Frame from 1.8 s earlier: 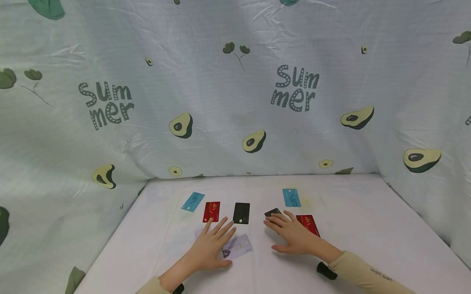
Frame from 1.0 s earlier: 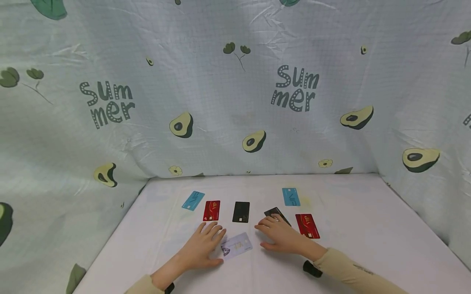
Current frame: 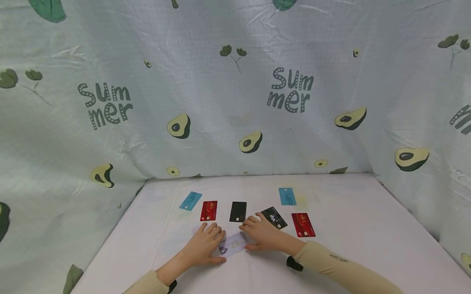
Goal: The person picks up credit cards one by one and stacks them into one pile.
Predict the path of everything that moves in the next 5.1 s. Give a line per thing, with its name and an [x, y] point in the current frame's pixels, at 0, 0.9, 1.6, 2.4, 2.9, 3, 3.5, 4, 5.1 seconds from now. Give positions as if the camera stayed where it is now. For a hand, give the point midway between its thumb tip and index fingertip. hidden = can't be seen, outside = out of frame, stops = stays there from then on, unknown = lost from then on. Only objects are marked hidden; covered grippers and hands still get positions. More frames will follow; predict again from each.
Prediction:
pale lavender card: [233, 245] [232, 245] [232, 246] [232, 246] [234, 244] [234, 244] [242, 246] [248, 245] [256, 242]
left hand: [223, 247] [223, 250] [224, 250] [225, 248] [227, 246] [228, 247] [235, 247] [239, 247] [246, 243]
right hand: [239, 237] [232, 242] [234, 244] [232, 244] [236, 244] [238, 244] [243, 244] [249, 244] [257, 242]

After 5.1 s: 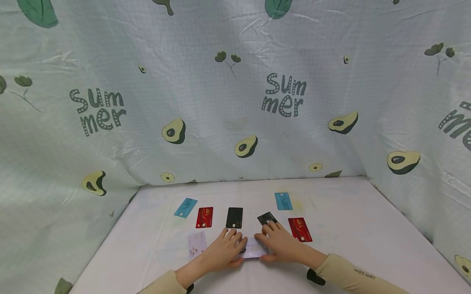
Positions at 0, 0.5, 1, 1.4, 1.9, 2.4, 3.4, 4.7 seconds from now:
right hand: [254, 248] [256, 247] [257, 247] [257, 248] [257, 248] [258, 248] [260, 245] [267, 240]

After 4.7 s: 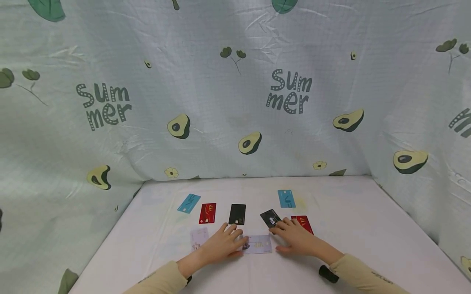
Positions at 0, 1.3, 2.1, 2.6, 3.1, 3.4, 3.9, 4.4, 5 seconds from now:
left hand: [243, 246] [253, 226] [265, 220] [266, 223] stops
right hand: [269, 240] [274, 226] [271, 226] [269, 228] [271, 227] stops

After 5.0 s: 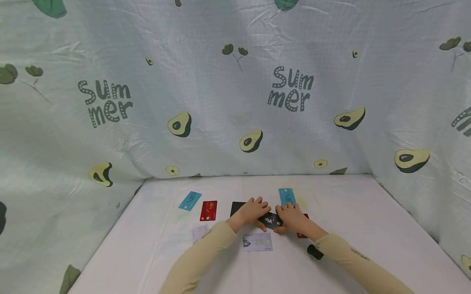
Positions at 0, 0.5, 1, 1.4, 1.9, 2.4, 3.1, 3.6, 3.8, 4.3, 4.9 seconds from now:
black card with white Vip lettering: [270, 220] [271, 221] [270, 220] [269, 220] [267, 222] [266, 222] [263, 224] [260, 231] [260, 234] [259, 237] [256, 240]
left hand: [265, 221] [264, 222] [263, 220] [262, 220] [258, 223] [257, 222] [255, 226] [249, 234] [249, 237] [248, 240] [245, 243]
right hand: [272, 221] [273, 224] [272, 222] [273, 221] [271, 223] [271, 222] [268, 224] [265, 230] [265, 232] [264, 235] [262, 239]

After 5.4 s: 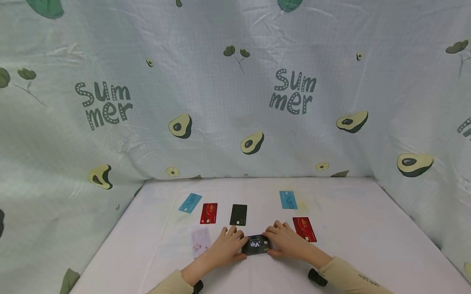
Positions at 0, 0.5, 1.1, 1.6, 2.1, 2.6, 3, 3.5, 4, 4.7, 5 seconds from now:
left hand: [245, 248] [247, 250] [249, 251] [248, 250] [247, 250] [247, 249] [241, 241] [232, 233] [230, 222] [230, 223] [233, 227]
right hand: [262, 244] [264, 246] [266, 248] [265, 248] [265, 247] [266, 247] [270, 239] [269, 229] [263, 222] [247, 213] [243, 212]

